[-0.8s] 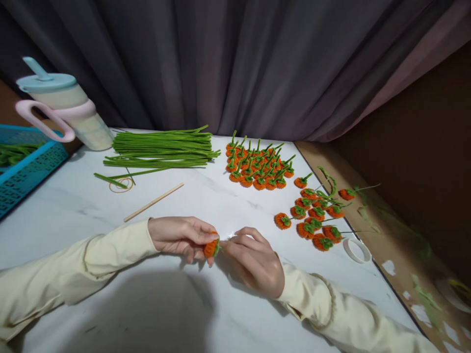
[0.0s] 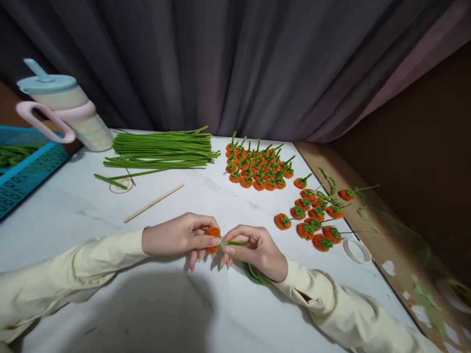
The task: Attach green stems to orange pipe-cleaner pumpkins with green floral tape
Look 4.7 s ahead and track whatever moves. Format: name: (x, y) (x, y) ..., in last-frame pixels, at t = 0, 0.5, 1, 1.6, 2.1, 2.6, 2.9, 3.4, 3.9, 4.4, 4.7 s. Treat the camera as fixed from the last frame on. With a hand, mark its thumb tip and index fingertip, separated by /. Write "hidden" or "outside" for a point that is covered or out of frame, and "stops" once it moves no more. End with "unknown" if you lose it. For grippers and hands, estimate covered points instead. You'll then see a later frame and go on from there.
orange pipe-cleaner pumpkin with stem: (213, 239) (216, 246) (212, 239) (212, 250) (211, 257) (210, 261) (210, 258) (213, 244) (211, 260) (211, 255) (212, 253)
left hand: (224, 242)/(215, 248) (213, 243)/(221, 248) (218, 243)/(217, 245) (220, 255)/(216, 253) (217, 258)/(214, 259) (219, 253)/(212, 263) (216, 249)/(214, 263) (220, 225)/(222, 232) (214, 278)/(218, 265) (218, 261)/(214, 257) (220, 253)/(215, 255)
right hand: (226, 250)/(224, 247) (230, 248)/(226, 246) (224, 247)/(222, 248) (223, 257)/(223, 263) (225, 269)/(220, 267) (225, 271)/(221, 262) (227, 271)/(221, 261) (223, 252)/(223, 260) (225, 266)/(226, 267) (220, 263)/(221, 265) (229, 261)/(218, 257)

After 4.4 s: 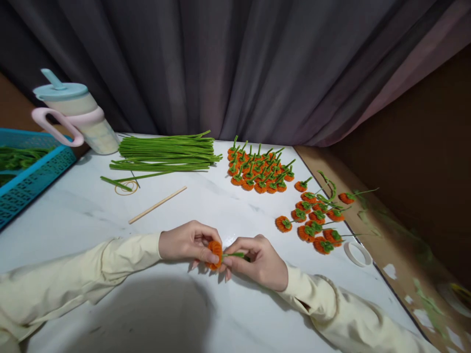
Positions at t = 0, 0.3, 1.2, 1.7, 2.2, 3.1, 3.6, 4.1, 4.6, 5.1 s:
orange pipe-cleaner pumpkin with stem: (214, 255) (215, 253) (214, 255) (205, 266) (205, 264) (203, 268) (202, 271) (205, 268) (209, 265) (209, 267)
left hand: (221, 261)/(217, 257) (223, 252)/(218, 255) (220, 260)/(215, 262) (214, 265)/(214, 270) (213, 255)/(215, 265) (220, 245)/(217, 255) (219, 274)/(209, 276) (214, 246)/(218, 252) (217, 252)/(213, 265) (216, 252)/(216, 268)
right hand: (224, 263)/(224, 265) (232, 261)/(222, 257) (225, 258)/(225, 261) (229, 264)/(218, 267) (229, 265)/(223, 256) (234, 253)/(226, 257) (228, 272)/(218, 264) (222, 255)/(224, 265) (228, 264)/(226, 264) (230, 264)/(227, 265)

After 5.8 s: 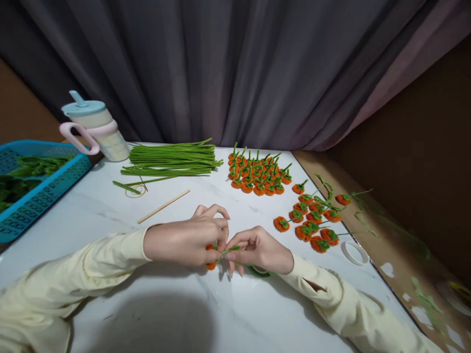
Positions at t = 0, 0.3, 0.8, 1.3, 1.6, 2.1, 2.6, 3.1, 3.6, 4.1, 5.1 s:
orange pipe-cleaner pumpkin with stem: (211, 260) (210, 261) (208, 260) (207, 260) hidden hidden hidden hidden (194, 245) hidden hidden
left hand: (218, 254)/(215, 261) (217, 256)/(215, 262) (216, 244)/(220, 249) (213, 246)/(206, 254) (222, 247)/(223, 250) (207, 232)/(208, 238) (211, 237)/(201, 235) (205, 226)/(206, 234) (205, 247)/(195, 244) (212, 241)/(203, 238) (204, 236)/(196, 246)
right hand: (226, 257)/(224, 261) (235, 257)/(225, 256) (230, 250)/(224, 254) (232, 255)/(222, 254) (225, 254)/(225, 264) (216, 238)/(211, 244) (212, 235)/(209, 236) (210, 237)/(211, 236) (218, 242)/(207, 243) (219, 241)/(208, 241) (218, 246)/(208, 249)

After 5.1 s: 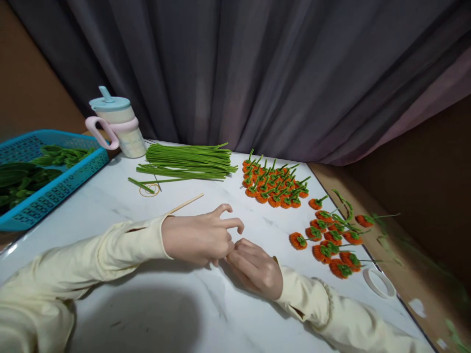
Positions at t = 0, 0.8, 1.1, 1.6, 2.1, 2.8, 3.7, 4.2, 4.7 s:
left hand: (219, 248)/(211, 259) (218, 252)/(211, 253) (217, 248)/(210, 255) (220, 242)/(214, 249) (216, 251)/(205, 256) (215, 242)/(213, 254) (219, 239)/(220, 249) (214, 240)/(213, 250) (217, 241)/(221, 252)
right hand: (233, 260)/(222, 263) (234, 256)/(220, 249) (234, 256)/(220, 247) (235, 252)/(225, 250) (234, 258)/(222, 256) (237, 257)/(225, 256) (229, 251)/(226, 260) (227, 255)/(222, 262) (227, 253)/(224, 257)

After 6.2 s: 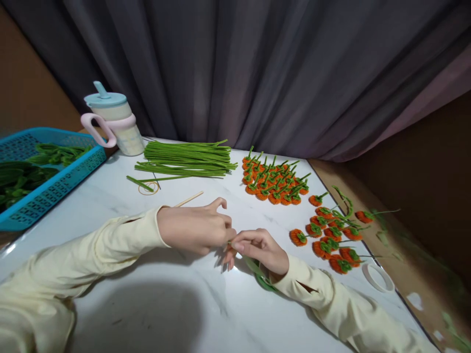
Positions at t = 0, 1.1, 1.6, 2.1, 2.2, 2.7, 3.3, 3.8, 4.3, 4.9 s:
green floral tape roll: (266, 278) (283, 261) (286, 260) (295, 289) (298, 289) (296, 271) (293, 295) (274, 310) (262, 305) (263, 266)
left hand: (212, 235)/(222, 246) (202, 254)/(214, 251) (197, 239)/(213, 239) (193, 224)/(208, 226) (194, 225)/(207, 226) (196, 232)/(211, 232) (196, 232)/(212, 231) (196, 228)/(208, 228) (195, 229)/(211, 230) (207, 222)/(216, 226)
right hand: (236, 244)/(229, 253) (287, 277)/(282, 264) (298, 268)/(290, 272) (293, 287)/(282, 269) (291, 279)/(284, 272) (277, 261)/(273, 261) (280, 301)/(291, 318) (277, 321)/(247, 324) (278, 336)/(280, 334) (241, 255)/(243, 232)

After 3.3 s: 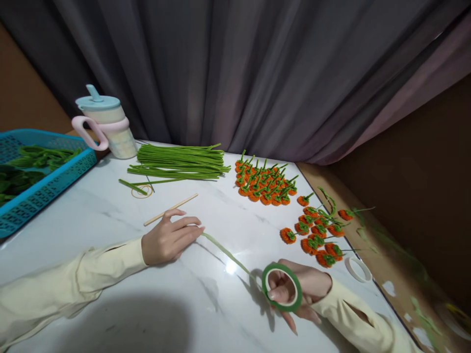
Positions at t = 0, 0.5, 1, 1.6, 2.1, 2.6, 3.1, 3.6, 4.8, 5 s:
green floral tape roll: (282, 287) (264, 301) (254, 299) (258, 259) stops
left hand: (191, 233)/(206, 232) (191, 229)/(203, 228) (190, 230)/(205, 231) (201, 223)/(211, 226) (205, 221)/(205, 230) (205, 228)/(212, 233) (215, 228)/(217, 228) (212, 215)/(216, 224) (204, 219)/(208, 229) (205, 220)/(208, 230)
right hand: (271, 294)/(281, 310) (268, 312)/(241, 318) (269, 327)/(272, 326) (235, 253)/(236, 231) (215, 230)/(215, 236) (213, 237)/(213, 243) (216, 234)/(216, 243) (222, 226)/(223, 221) (223, 231)/(218, 237) (224, 234)/(218, 240)

